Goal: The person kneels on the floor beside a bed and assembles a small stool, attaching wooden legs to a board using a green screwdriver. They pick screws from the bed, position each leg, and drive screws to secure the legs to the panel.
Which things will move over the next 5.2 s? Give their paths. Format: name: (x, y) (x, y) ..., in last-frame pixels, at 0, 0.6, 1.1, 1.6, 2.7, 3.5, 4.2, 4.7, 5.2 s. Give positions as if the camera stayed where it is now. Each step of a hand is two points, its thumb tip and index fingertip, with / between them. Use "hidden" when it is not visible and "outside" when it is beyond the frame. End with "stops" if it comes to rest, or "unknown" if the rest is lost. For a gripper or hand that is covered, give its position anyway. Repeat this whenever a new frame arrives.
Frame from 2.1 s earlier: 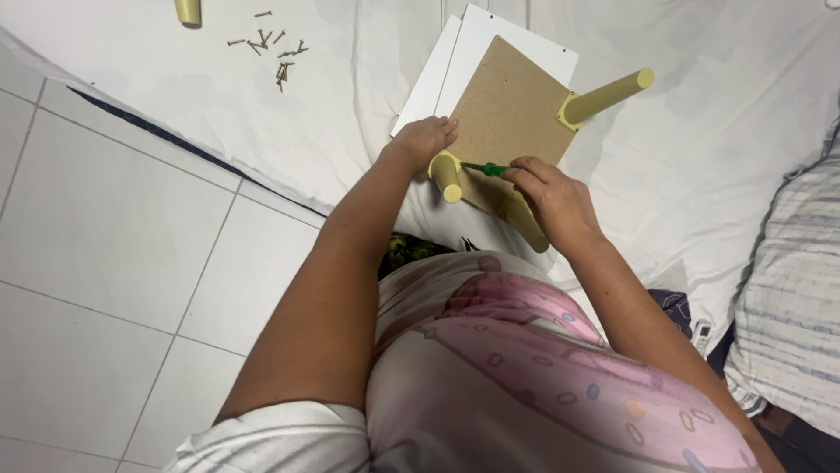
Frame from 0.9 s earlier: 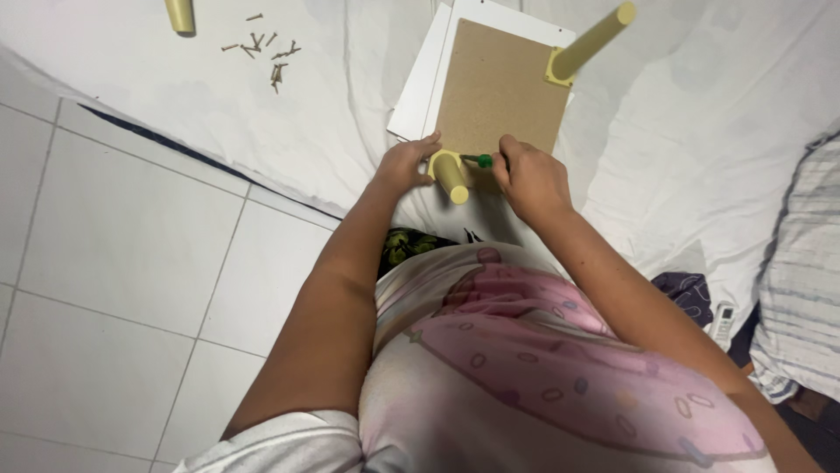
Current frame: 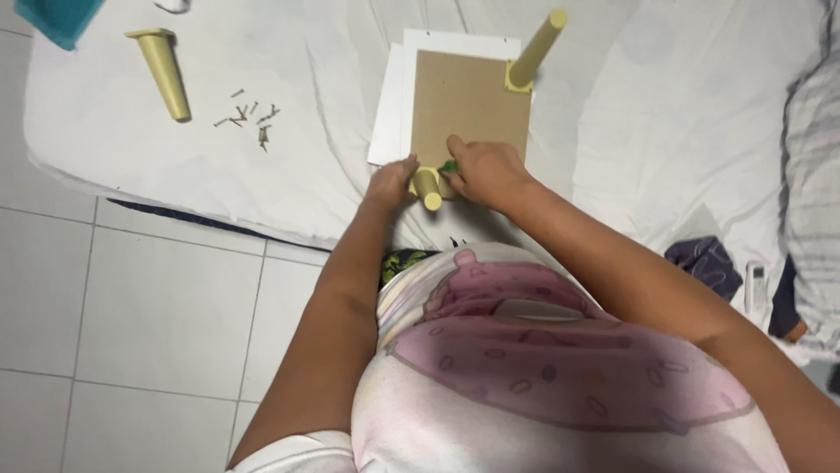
green screwdriver: (450, 167) (448, 150) (448, 137) (457, 133) (449, 141) (435, 149) (437, 135) (442, 150) (443, 152)
left hand: (411, 198)/(416, 162) (454, 162)/(457, 146) (458, 158)/(451, 137) (457, 149)/(439, 112) (462, 156)/(456, 142) (420, 201)/(418, 165) (440, 154)/(441, 139) (428, 187)/(412, 154) (445, 187)/(422, 143)
right hand: (453, 176)/(464, 159) (443, 155)/(463, 141) (439, 133)/(460, 133) (450, 141)/(466, 132) (446, 135)/(470, 141) (442, 147)/(452, 133) (424, 145)/(448, 140) (447, 144)/(468, 138) (447, 121)/(471, 142)

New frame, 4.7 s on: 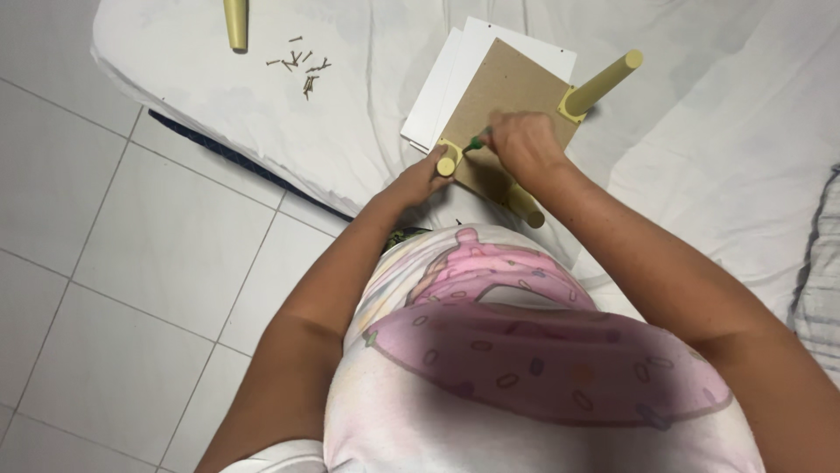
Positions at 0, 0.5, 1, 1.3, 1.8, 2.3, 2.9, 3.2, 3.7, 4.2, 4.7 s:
green screwdriver: (476, 142) (476, 144) (479, 148) (479, 146) (470, 150) (484, 129) (521, 164) (526, 151) (511, 134) (484, 90) (450, 57)
left hand: (453, 179)/(446, 144) (471, 180)/(458, 131) (478, 159)/(473, 128) (461, 159)/(450, 149) (465, 157)/(455, 131) (380, 144)/(373, 136) (324, 83)/(315, 73) (300, 71)/(291, 65) (314, 55)/(317, 59) (311, 26)/(311, 26) (390, 10)/(399, 17)
right hand: (482, 137)/(504, 136) (487, 114)/(507, 141) (499, 150)/(492, 137) (485, 144)/(512, 141) (473, 130)/(489, 162) (504, 110)/(510, 130) (534, 204)/(529, 203) (540, 191)/(539, 189) (532, 168)/(532, 163) (510, 112)/(511, 110) (483, 86)/(482, 73)

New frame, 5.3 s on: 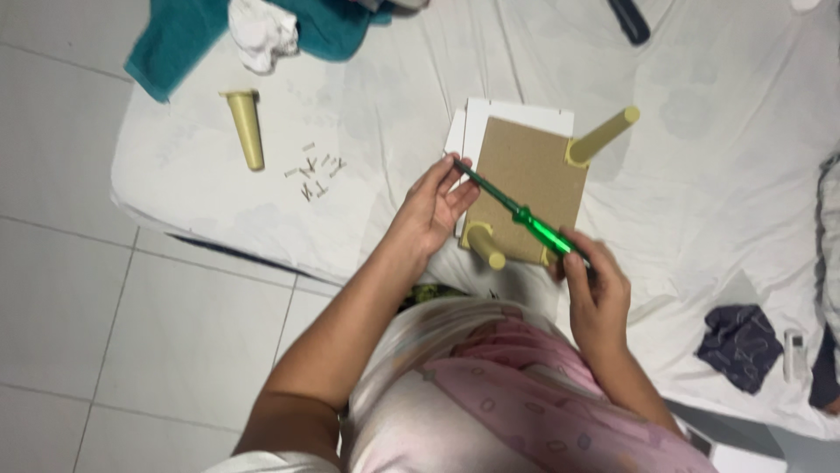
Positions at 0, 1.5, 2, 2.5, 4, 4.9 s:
green screwdriver: (525, 217) (506, 237) (489, 226) (502, 213) (502, 224) (504, 211)
small metal screw: (454, 160) (472, 228) hidden hidden hidden hidden
left hand: (448, 162)/(455, 162) (458, 237)/(477, 226) (488, 237)/(490, 215) (492, 225)/(500, 215) (499, 239)/(509, 208) (498, 223)/(510, 208)
right hand: (568, 252)/(563, 231) (523, 244)/(526, 239) (492, 222)/(505, 201) (506, 222)/(513, 209) (511, 201)/(532, 221) (504, 204)/(534, 218)

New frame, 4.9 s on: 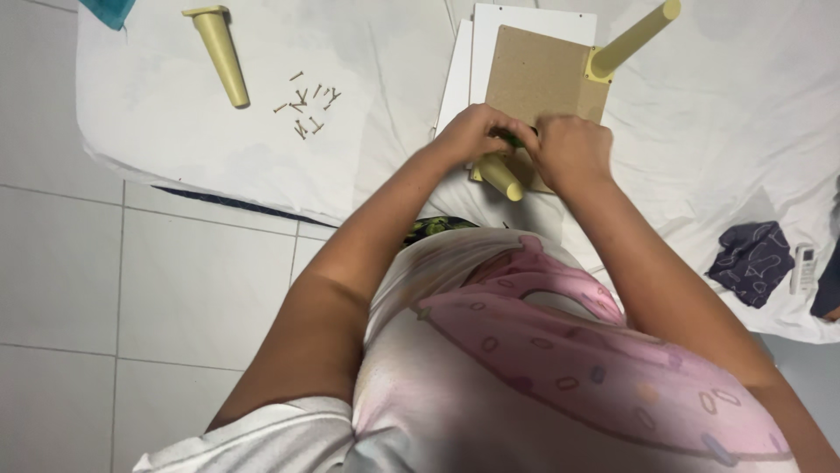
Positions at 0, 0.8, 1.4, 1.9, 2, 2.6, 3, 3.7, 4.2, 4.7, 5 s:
green screwdriver: (512, 137) (521, 135) (494, 120) (488, 132) (487, 134) (494, 135) (482, 146) (492, 150) (484, 153) (475, 147) (473, 149)
small metal screw: hidden hidden hidden hidden hidden (456, 174) (452, 156) (448, 156) (454, 159) (461, 155) (460, 156)
left hand: (505, 151)/(518, 133) (340, 94)/(340, 89) (344, 77)/(346, 73) (469, 169)/(466, 169) (464, 173)/(462, 174) (457, 177)/(459, 174) (462, 162)/(462, 155) (455, 160)/(453, 156) (455, 165)/(455, 157) stops
right hand: (513, 127)/(545, 143) (548, 107)/(563, 138) (505, 133)/(513, 119) (494, 146)/(504, 136) (499, 147)/(509, 136) (501, 131)/(521, 130) (495, 140)/(510, 141) (505, 140)/(519, 146) (493, 154)/(508, 155) (480, 162)/(488, 152) (478, 162)/(489, 151)

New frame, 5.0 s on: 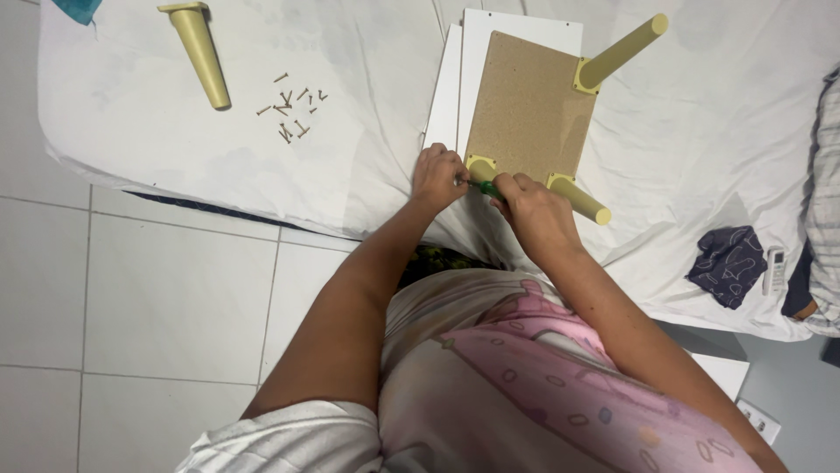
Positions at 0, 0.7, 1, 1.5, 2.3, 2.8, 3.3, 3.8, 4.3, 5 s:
green screwdriver: (488, 189) (474, 187) (471, 194) (459, 178) (468, 143) (480, 151) (490, 175) (488, 185) stops
left hand: (462, 188)/(463, 183) (467, 195)/(467, 181) (467, 201)/(473, 185) (468, 185)/(461, 176) (482, 154)/(481, 146) (486, 164)/(472, 139) (477, 177)/(485, 162) (489, 201)/(486, 175) (474, 192)/(487, 168) (484, 202)/(483, 182)
right hand: (493, 203)/(504, 192) (469, 196)/(496, 180) (469, 203)/(490, 184) (476, 177)/(478, 157) (472, 136)/(502, 143) (477, 159)/(496, 149) (488, 213)/(502, 173) (504, 183)/(496, 166) (501, 212)/(494, 197) (496, 169)/(510, 191)

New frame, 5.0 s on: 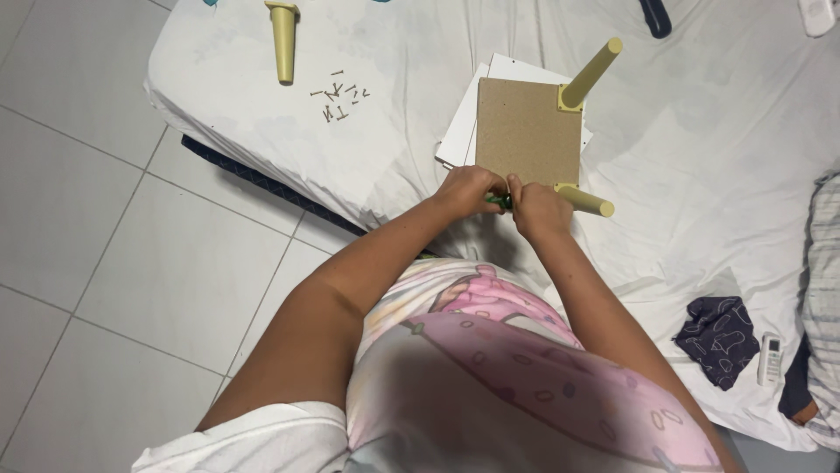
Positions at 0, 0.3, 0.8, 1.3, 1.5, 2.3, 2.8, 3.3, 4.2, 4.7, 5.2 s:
green screwdriver: (500, 200) (507, 194) (497, 199) (493, 205) (501, 191) (556, 237) (575, 262) (556, 221) (506, 234) (561, 162) (575, 247)
brown board with yellow legs: (529, 139) (529, 139) (529, 139) (529, 139) (529, 139) (505, 106) (503, 123) (488, 81) (476, 99) stops
yellow tapered stool leg: (283, 41) (283, 41) (283, 41) (283, 41) (283, 41) (283, 41) (283, 41) (283, 41) outside outside (500, 164)
left hand: (498, 211)/(500, 194) (489, 197)/(501, 191) (498, 214)/(501, 199) (486, 218)/(496, 197) (462, 200)/(471, 177) (509, 124)/(534, 104) (454, 94)/(453, 92) (448, 133)/(447, 125) (263, 29)/(249, 15) (391, 17)/outside (484, 197)/(510, 180)
right hand: (512, 178)/(523, 208) (502, 203)/(518, 195) (505, 200)/(516, 219) (487, 216)/(503, 207) (508, 202)/(519, 195) (576, 250)/(585, 254) (605, 278)/(607, 282) (582, 235)/(587, 234) (608, 197)/(607, 206) (612, 153)/(604, 162) (628, 262)/(616, 258)

